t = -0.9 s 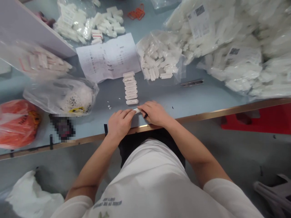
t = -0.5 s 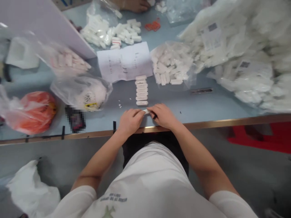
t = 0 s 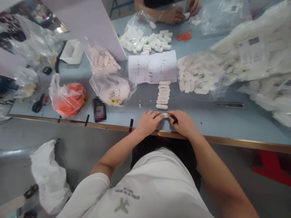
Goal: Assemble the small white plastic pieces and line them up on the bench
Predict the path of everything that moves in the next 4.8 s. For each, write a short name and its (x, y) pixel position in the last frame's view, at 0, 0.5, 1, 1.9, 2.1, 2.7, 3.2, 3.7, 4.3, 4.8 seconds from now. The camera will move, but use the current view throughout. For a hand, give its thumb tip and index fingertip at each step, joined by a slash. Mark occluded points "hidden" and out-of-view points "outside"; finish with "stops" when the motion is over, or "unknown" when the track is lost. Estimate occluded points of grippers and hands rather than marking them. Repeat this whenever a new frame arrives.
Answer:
thin black hand tool: (175, 120) (184, 116) (179, 124) (172, 119) (171, 120) (170, 121) (170, 121) (170, 121) (187, 116) (178, 115)
left hand: (160, 118)/(163, 116) (160, 118)/(163, 116) (169, 125)/(172, 124) (152, 112)/(152, 111) (155, 112)/(156, 111) (160, 112)/(160, 112) (161, 113)/(161, 113) (158, 116)/(162, 113) (162, 116)/(160, 110) (163, 117)/(161, 113)
right hand: (171, 117)/(166, 114) (176, 114)/(173, 112) (172, 124)/(169, 116) (168, 117)/(165, 111) (167, 116)/(164, 112) (168, 116)/(164, 113) (168, 116)/(164, 113) (167, 115)/(164, 113) (178, 110)/(175, 114) (168, 114)/(171, 116)

